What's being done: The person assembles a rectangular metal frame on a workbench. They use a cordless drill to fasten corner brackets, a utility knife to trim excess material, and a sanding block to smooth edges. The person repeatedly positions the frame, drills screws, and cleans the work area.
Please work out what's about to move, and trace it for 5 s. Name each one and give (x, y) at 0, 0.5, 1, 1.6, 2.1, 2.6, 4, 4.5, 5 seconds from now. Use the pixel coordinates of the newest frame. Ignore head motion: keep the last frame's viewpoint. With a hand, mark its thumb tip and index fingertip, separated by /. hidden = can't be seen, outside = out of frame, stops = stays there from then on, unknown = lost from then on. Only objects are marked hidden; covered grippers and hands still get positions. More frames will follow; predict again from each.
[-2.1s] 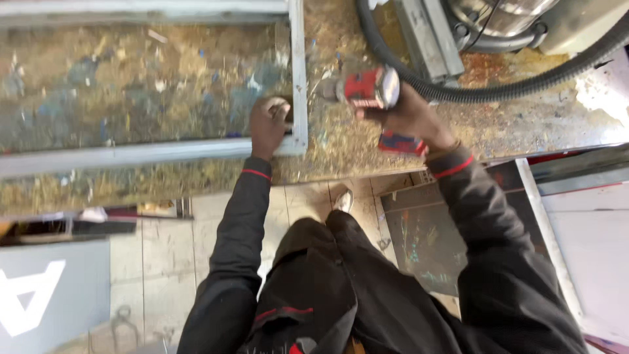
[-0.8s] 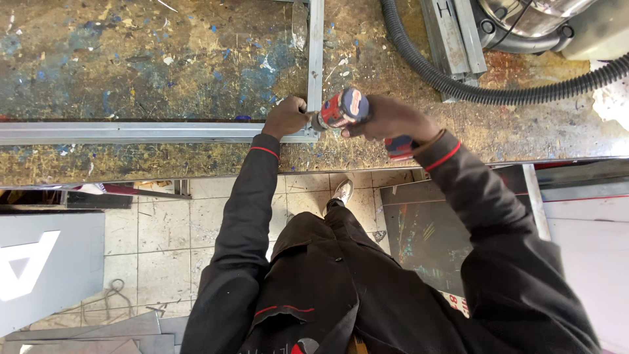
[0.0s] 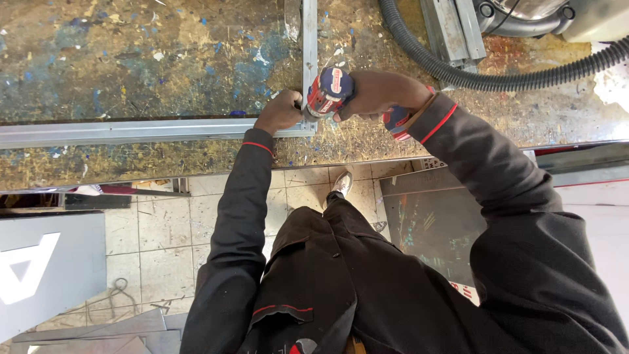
red and blue cordless drill: (336, 95) (344, 97) (346, 102) (361, 97) (354, 115) (346, 108) (361, 106) (361, 72) (353, 39)
left hand: (321, 112)/(311, 104) (320, 108)/(310, 97) (315, 126)/(314, 116) (290, 84)/(261, 74) (321, 113)/(301, 96) (319, 117)/(307, 106) (326, 125)/(322, 123) (282, 72)/(267, 58) (319, 72)/(310, 74)
right hand: (338, 124)/(355, 121) (338, 123)/(351, 119) (334, 132)/(343, 112) (341, 122)/(351, 113) (343, 137)/(358, 132) (343, 135)/(348, 122) (352, 130)/(355, 119) (346, 95)/(358, 88) (343, 59)/(350, 58)

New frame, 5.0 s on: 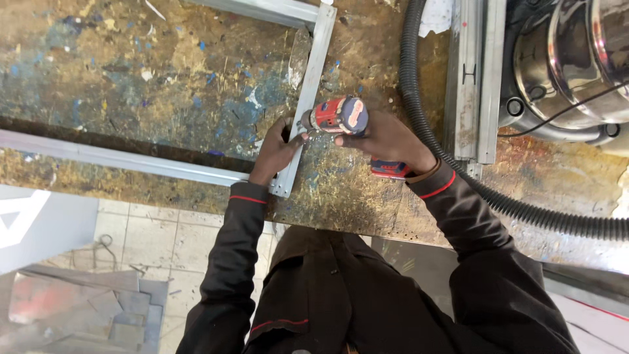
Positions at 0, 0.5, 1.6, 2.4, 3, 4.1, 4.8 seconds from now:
red and blue cordless drill: (344, 120) (334, 119) (318, 118) (330, 127) (352, 103) (374, 53) (233, 39)
left hand: (308, 134)/(302, 127) (311, 133)/(304, 132) (310, 136)/(304, 122) (301, 129)/(296, 110) (277, 118)/(276, 114) (278, 102)/(276, 90) (256, 159)/(256, 164)
right hand: (325, 145)/(340, 134) (321, 153)/(334, 129) (314, 148)/(333, 132) (318, 155)/(342, 139) (334, 123)/(339, 107) (347, 59)/(360, 48) (245, 81)/(265, 40)

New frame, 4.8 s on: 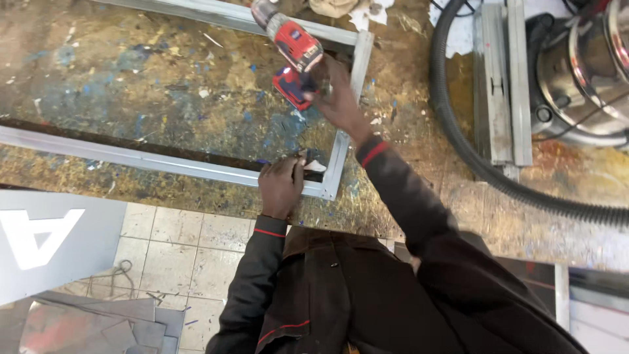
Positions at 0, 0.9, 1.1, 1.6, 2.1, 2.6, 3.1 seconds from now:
short grey metal bar: (349, 113) (349, 109) (348, 110) (387, 115) (398, 119) (456, 83) (407, 90)
long grey metal bar: (162, 164) (177, 159) (177, 161) (187, 157) (189, 160) (205, 161) (191, 160)
left hand: (303, 166)/(301, 172) (305, 153)/(298, 158) (320, 206)/(316, 169) (302, 191)/(300, 169) (301, 187)/(306, 172) (341, 186)/(344, 161) (346, 180)/(345, 162)
right hand: (301, 92)/(319, 56) (332, 135)/(335, 135) (329, 135)/(333, 135) (385, 148)/(381, 149) (403, 152)/(392, 152) (416, 143)/(442, 121) (395, 144)/(406, 115)

